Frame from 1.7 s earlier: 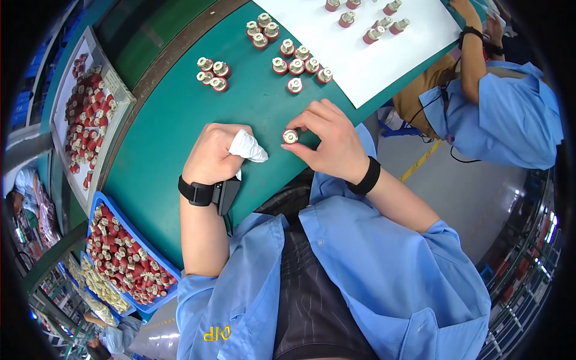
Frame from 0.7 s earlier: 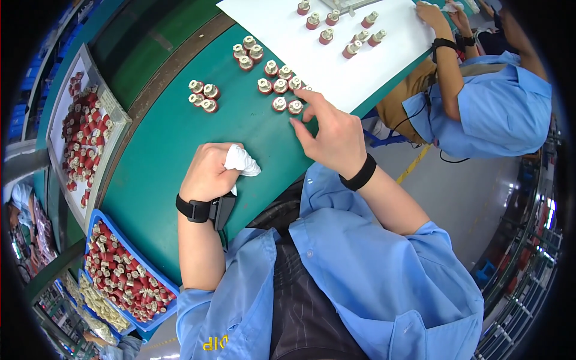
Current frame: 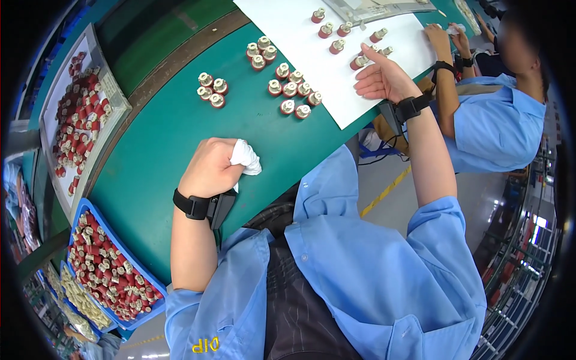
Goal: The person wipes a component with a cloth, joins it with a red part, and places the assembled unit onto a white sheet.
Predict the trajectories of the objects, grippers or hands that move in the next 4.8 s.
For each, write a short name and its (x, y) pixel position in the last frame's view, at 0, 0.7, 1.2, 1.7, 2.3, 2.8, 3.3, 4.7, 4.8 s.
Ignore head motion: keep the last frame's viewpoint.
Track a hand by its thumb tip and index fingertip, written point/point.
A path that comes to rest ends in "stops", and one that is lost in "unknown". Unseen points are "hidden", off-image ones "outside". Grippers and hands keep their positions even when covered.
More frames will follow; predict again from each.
right hand: (365, 45)/(359, 77) (360, 48)/(358, 76) (374, 38)/(358, 74) (383, 36)/(365, 75) (387, 35)/(380, 69) (388, 41)/(380, 67) (383, 39)/(378, 66) (394, 45)/(383, 56) (396, 46)/(384, 56)

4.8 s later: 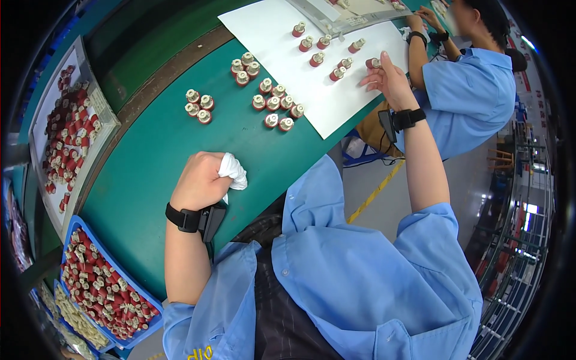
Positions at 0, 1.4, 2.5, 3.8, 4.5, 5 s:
white cloth: hidden (246, 164) (234, 160) (241, 160) stops
red and white component: (373, 63) (269, 169) (254, 167) (253, 125) (248, 122) (248, 122)
right hand: (374, 55)/(363, 65) (279, 173)/(284, 171) (268, 179)/(272, 164) (271, 128)/(267, 117) (351, 39)/(351, 38) (363, 30)/(355, 45)

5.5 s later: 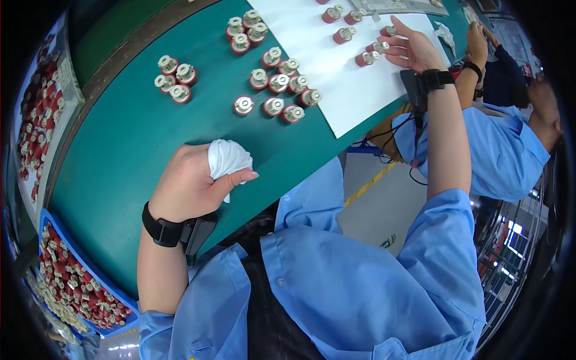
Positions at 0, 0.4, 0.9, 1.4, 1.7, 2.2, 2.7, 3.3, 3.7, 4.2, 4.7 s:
white cloth: (229, 159) (229, 155) (229, 152) (230, 152) (230, 151) (236, 149) (162, 127) (151, 243) (157, 240) (158, 234) (180, 255)
red and white component: (365, 58) (365, 58) (365, 58) (365, 58) (365, 58) (369, 53) (272, 181) (215, 197) (218, 200) stops
red and white component: (377, 49) (377, 49) (377, 49) (377, 49) (377, 49) (380, 58) (326, 93) (228, 172) (230, 177) hidden hidden
red and white component: (388, 31) (389, 33) (385, 56) (386, 57) (386, 55) hidden hidden hidden hidden hidden hidden
right hand: (393, 20)/(383, 33) (390, 19)/(379, 32) (391, 42)/(383, 51) (388, 41)/(383, 48) (387, 41)/(381, 46) (360, 61)/(365, 45) (280, 178)/(270, 164) (225, 196)/(223, 185) (224, 209)/(225, 193) (225, 204)/(225, 190) (224, 200)/(228, 193)

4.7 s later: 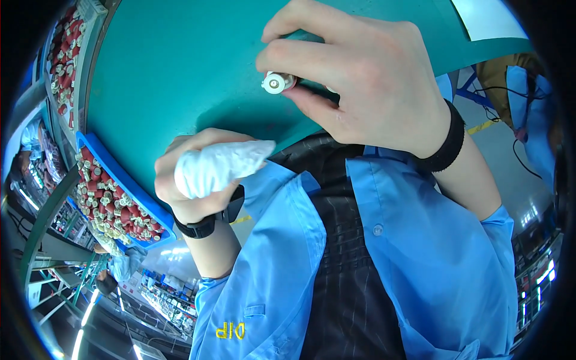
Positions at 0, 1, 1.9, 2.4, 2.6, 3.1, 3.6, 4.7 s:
white cloth: (216, 167) (225, 120) (281, 142) (256, 137) (246, 140) (239, 144) (260, 141) (256, 135)
left hand: (248, 153)/(247, 141) (227, 123)/(245, 101) (267, 159)/(278, 123) (234, 158)/(250, 124) (234, 162)/(252, 125) (232, 145)/(246, 114) (236, 154)/(256, 119) (250, 156)/(253, 115)
right hand: (291, 81)/(298, 68) (301, 76)/(299, 64) (309, 76)/(304, 63) (301, 84)/(320, 66) (303, 78)/(325, 61) (296, 74)/(316, 62) (303, 76)/(322, 60) (299, 83)/(299, 51)

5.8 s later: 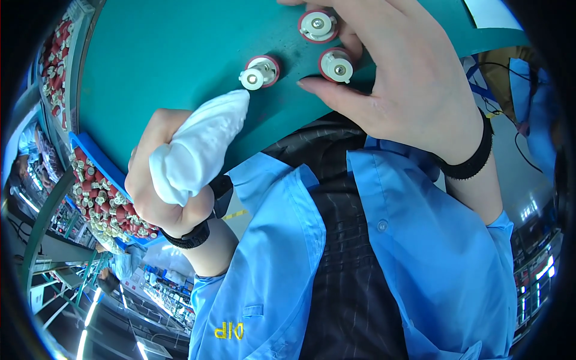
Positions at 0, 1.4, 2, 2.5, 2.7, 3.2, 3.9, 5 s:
white cloth: (198, 148) (219, 53) (187, 90) (197, 136) (199, 124) (186, 135) (207, 153) (190, 138)
red and white component: (259, 74) (272, 49) (291, 56) outside outside outside stops
red and white component: (318, 25) (314, 38) hidden hidden hidden outside stops
red and white component: (336, 66) (344, 65) (328, 59) outside outside outside stops
left hand: (203, 160)/(201, 119) (275, 60)/(261, 34) (233, 93)/(209, 66) (212, 135)/(200, 131) (212, 130)/(201, 124) (200, 134)/(194, 120) (214, 160)/(214, 146) (200, 142)/(200, 129)
right hand: (317, 84)/(294, 10) (343, 74)/(314, 13) (295, 78)/(280, 45) outside outside unknown

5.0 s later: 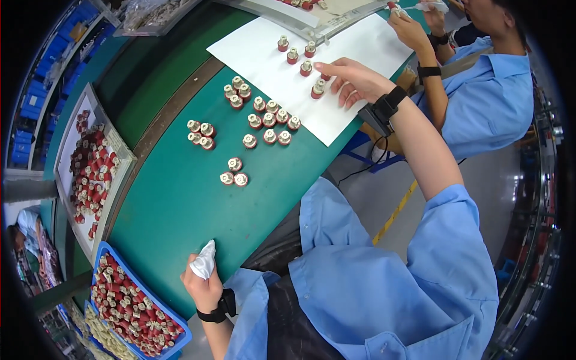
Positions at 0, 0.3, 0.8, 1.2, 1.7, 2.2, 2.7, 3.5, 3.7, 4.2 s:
right hand: (318, 62)/(328, 75) (310, 76)/(327, 74) (309, 83)/(330, 75) (305, 85)/(327, 75) (305, 81)/(325, 72) (322, 58)/(326, 65) (324, 65)/(327, 74) (314, 78)/(318, 76) (315, 80)/(315, 75) (320, 91)/(316, 74)

